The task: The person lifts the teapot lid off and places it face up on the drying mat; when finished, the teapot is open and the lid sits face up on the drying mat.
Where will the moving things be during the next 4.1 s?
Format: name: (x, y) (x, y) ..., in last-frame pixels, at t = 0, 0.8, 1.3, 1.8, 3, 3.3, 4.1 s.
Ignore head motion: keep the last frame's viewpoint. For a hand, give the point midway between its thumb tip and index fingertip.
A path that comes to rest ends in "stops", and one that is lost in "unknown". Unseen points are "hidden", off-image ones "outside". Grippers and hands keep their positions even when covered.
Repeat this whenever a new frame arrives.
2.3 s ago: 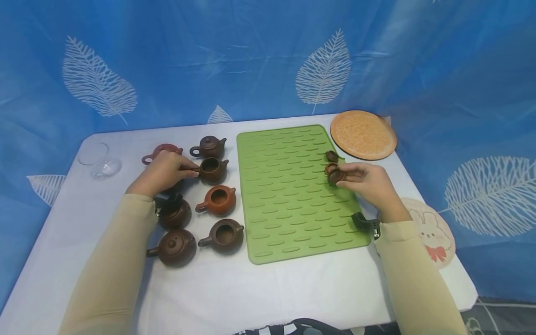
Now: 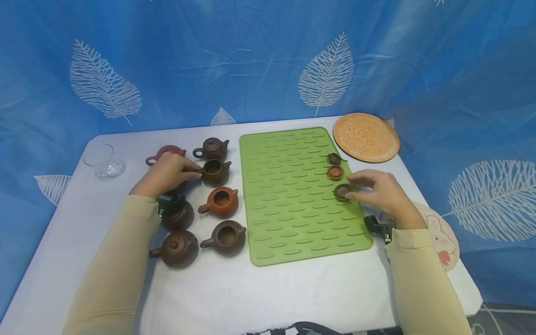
left hand: (201, 175) (201, 175) (202, 175) (196, 160) (202, 151) stops
right hand: (349, 188) (330, 169) (308, 162) (294, 160) (211, 142) (201, 149) (202, 149)

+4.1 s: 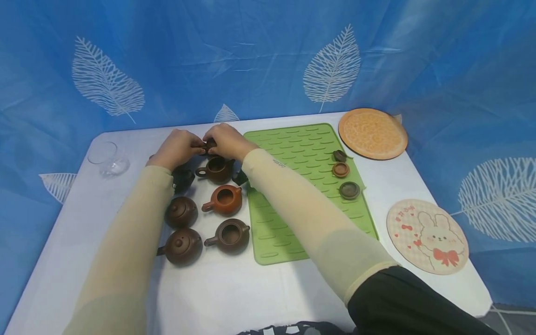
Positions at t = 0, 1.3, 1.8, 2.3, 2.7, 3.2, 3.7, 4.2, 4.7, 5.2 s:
wide brown clay teapot lid: (210, 143) (261, 145) (319, 160) (358, 191) (364, 202) (360, 209) stops
right hand: (205, 147) (257, 146) (319, 160) (357, 191) (362, 205) (360, 211) (360, 211) (360, 209) stops

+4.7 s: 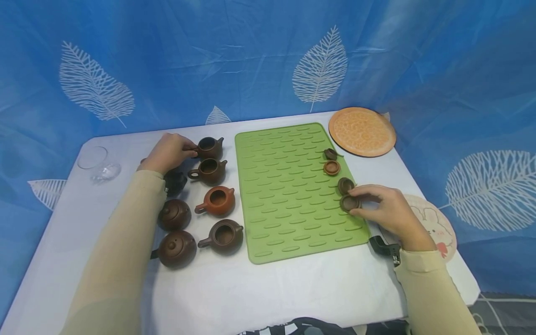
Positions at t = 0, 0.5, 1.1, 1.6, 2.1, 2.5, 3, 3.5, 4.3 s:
left hand: (197, 153) (196, 153) (196, 153) (197, 152) (195, 150) (191, 150) (178, 157) (151, 204) (156, 253)
right hand: (353, 205) (353, 204) (353, 202) (353, 199) (351, 197) (350, 197) (350, 196) (344, 191) (254, 196)

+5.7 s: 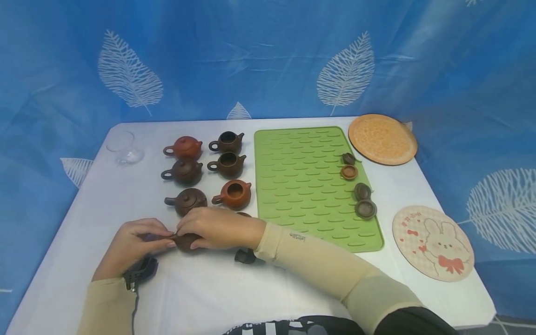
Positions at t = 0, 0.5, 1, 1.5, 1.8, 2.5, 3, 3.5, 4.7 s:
brown clay teapot lid: (188, 234) (188, 234) (187, 233) (199, 228) (232, 200) (341, 178) (343, 187) stops
right hand: (184, 244) (183, 242) (181, 239) (193, 231) (233, 204) (343, 178) (344, 186) stops

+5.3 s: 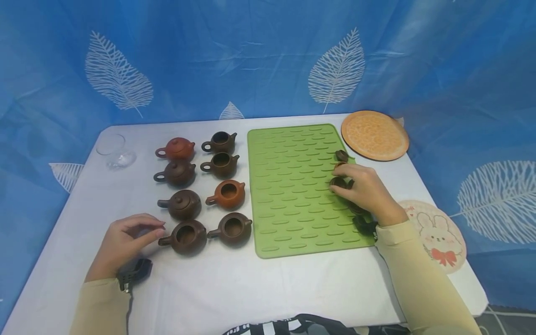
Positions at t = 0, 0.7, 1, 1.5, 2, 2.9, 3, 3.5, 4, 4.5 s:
brown clay teapot lid: (183, 201) (183, 201) (183, 201) (183, 201) hidden hidden hidden (178, 198) (196, 188) (276, 168)
left hand: (164, 230) (163, 204) stops
right hand: (333, 181) (270, 180) (227, 186) (179, 205) (176, 209) (175, 206) (175, 206) (172, 201) (192, 190) (276, 169)

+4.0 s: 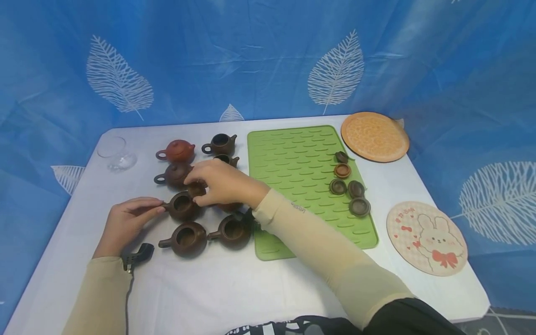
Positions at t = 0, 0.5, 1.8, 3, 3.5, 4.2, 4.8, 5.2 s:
brown clay teapot lid: (195, 190) (275, 170) (318, 169) stops
left hand: (164, 208) (163, 209) (163, 208) (164, 208) (161, 204) (160, 182) stops
right hand: (192, 192) (275, 171) (318, 168) (319, 168) (312, 165) (256, 166) (193, 165) (170, 171)

